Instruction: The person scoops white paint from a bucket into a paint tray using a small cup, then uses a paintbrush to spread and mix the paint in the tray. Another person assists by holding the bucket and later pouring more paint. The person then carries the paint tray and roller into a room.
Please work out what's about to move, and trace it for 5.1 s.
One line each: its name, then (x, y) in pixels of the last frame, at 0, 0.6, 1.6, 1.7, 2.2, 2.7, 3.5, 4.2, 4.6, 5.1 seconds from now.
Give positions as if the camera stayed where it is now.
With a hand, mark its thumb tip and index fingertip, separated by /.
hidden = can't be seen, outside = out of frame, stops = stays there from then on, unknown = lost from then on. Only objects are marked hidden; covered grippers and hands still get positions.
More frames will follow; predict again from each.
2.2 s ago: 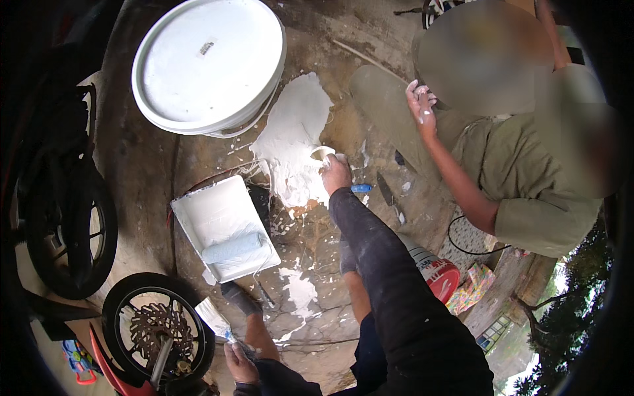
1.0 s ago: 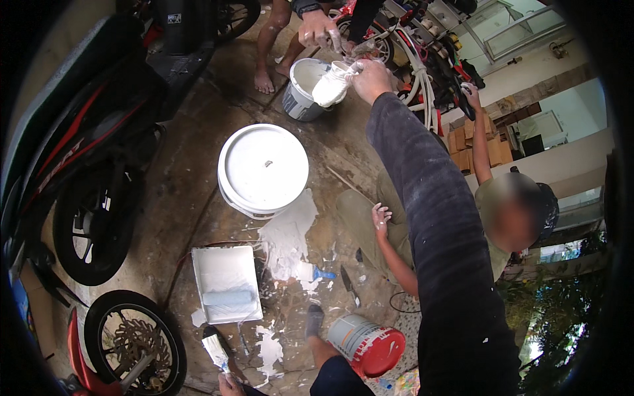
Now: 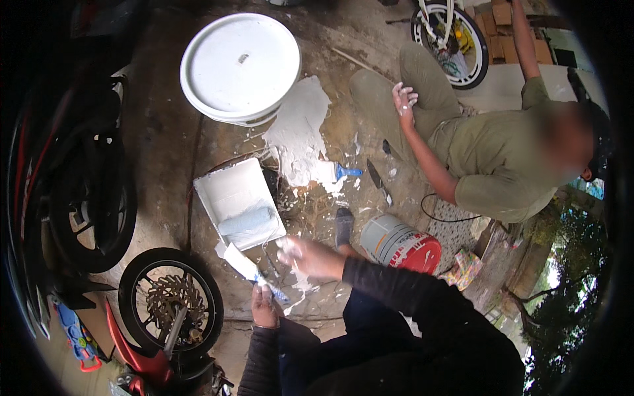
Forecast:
paintbrush with paint-smeared blue and white handle: (252, 272) (320, 166) (305, 123) (325, 114) (330, 127) (323, 161) (283, 182) (334, 170) (323, 157) (297, 146)
left hand: (265, 290)/(266, 285) (307, 231)/(304, 230) (326, 267)/(324, 266) (325, 267)/(323, 266) (323, 266)/(320, 264) stops
right hand: (282, 254)/(281, 241) (328, 179)/(327, 171) (319, 119)/(316, 122) (340, 116)/(335, 116) (344, 131)/(345, 128) (341, 161)/(335, 161) (300, 192)/(291, 182) (344, 174)/(342, 173) (332, 161)/(331, 161) (315, 148)/(311, 147)

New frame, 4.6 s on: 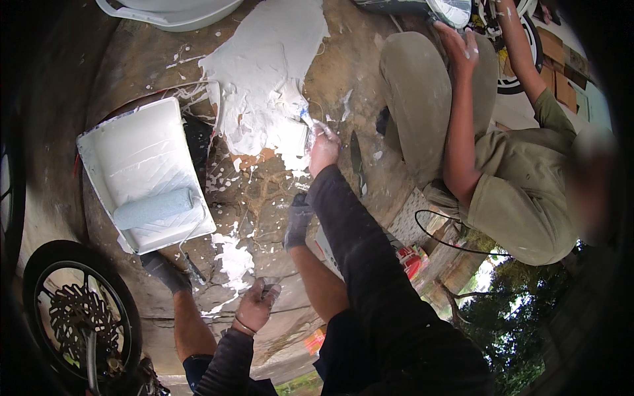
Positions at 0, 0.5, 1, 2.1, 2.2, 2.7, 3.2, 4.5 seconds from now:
paintbrush with paint-smeared blue and white handle: (303, 115) (270, 87) (206, 153) (157, 287) (162, 287) hidden hidden (116, 227)
left hand: (276, 289)/(272, 287) (277, 289)/(275, 283) (260, 283)/(260, 277) (172, 302)/(193, 300) (178, 304)/(202, 301) unknown
right hand: (315, 125)/(313, 124) (303, 98)/(295, 94) (236, 179)/(218, 155) unknown

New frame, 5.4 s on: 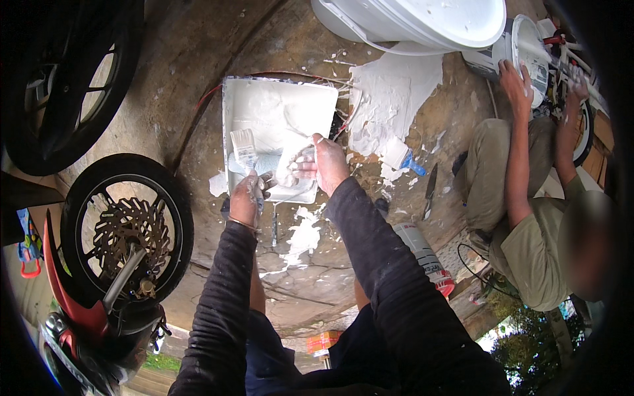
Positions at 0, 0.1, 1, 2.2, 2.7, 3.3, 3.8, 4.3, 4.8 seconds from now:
small white paint-covered cup: (295, 149) (296, 151) (305, 152) (289, 158) (301, 158) (388, 132) (389, 127) stops
paintbrush with paint-smeared blue and white handle: (249, 164) (248, 163) (259, 159) (239, 157) (257, 152) (281, 196) (286, 202) (264, 191) (266, 198)
left hand: (251, 173)/(263, 175) (251, 173)/(263, 176) (260, 166)/(269, 179) (240, 163)/(253, 174) (258, 165)/(271, 171) (285, 220)/(299, 220) (298, 224)/(308, 230) (279, 211)/(291, 215) (278, 218)/(291, 223)
right hand: (315, 135)/(306, 145) (315, 135)/(306, 145) (329, 130)/(318, 140) (325, 137)/(310, 144) (319, 159)/(324, 157) (399, 145)/(401, 145) (424, 150)/(409, 142) (331, 160)/(322, 131) (347, 148)/(331, 124)

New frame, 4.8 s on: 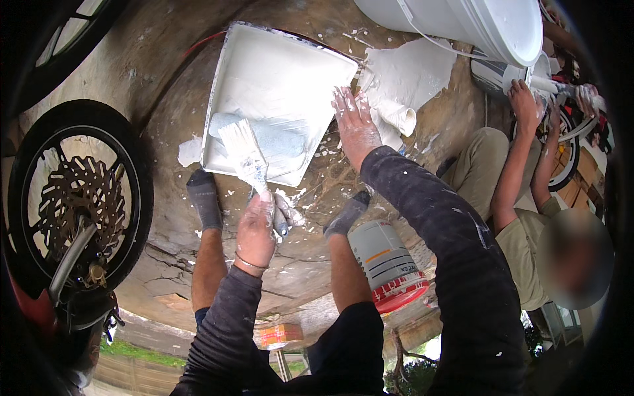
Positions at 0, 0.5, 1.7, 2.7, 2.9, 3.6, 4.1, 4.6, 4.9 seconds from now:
paintbrush with paint-smeared blue and white handle: (255, 171) (252, 170) (310, 85) (319, 85) (339, 87) (268, 55) (275, 63) (309, 72) (332, 84)
left hand: (267, 197)/(282, 205) (265, 198)/(279, 185) (259, 204)/(257, 193) (254, 202)/(254, 192) (255, 200)/(256, 192) (257, 203)/(257, 192) (258, 197)/(261, 193) (265, 198)/(266, 195) (265, 199)/(266, 195)
right hand: (349, 129)/(337, 101) (314, 194)/(303, 178) (319, 98)/(318, 102) (332, 103)/(333, 103) (332, 98)/(337, 102) (277, 70)/(279, 67) (289, 83)/(286, 74) (320, 89)/(320, 78) (340, 94)/(345, 86)

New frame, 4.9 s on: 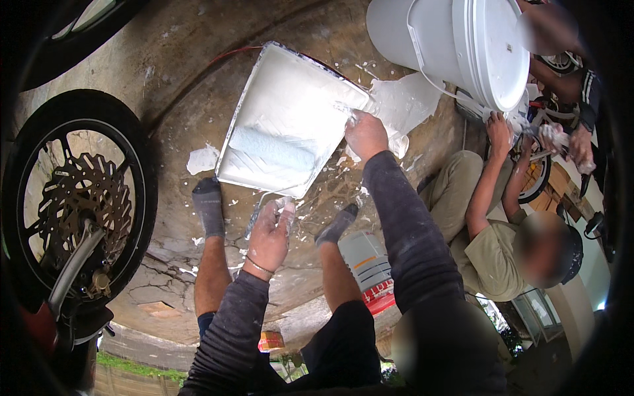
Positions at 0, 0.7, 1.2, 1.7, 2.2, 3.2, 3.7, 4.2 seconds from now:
paintbrush with paint-smeared blue and white handle: (344, 110) (345, 121) (325, 112) (316, 98) (291, 83) (280, 139) (287, 116) (305, 97)
right hand: (351, 120)/(354, 113) (341, 132)/(344, 134) (332, 122)/(336, 124) (320, 111)/(317, 114) (296, 94)/(301, 94) (285, 147)/(286, 142) (290, 125)/(293, 122) (306, 107)/(310, 110)

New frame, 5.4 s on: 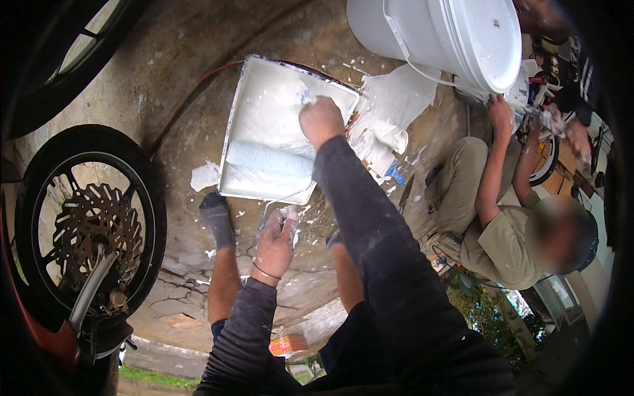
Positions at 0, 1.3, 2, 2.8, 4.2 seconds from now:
paintbrush with paint-smeared blue and white handle: (306, 98) (322, 119) (341, 113) (304, 108) (308, 121)
right hand: (306, 113)/(308, 114) (335, 130)/(330, 133) (342, 129)/(346, 124) (304, 123)/(305, 123) (306, 136)/(309, 134)

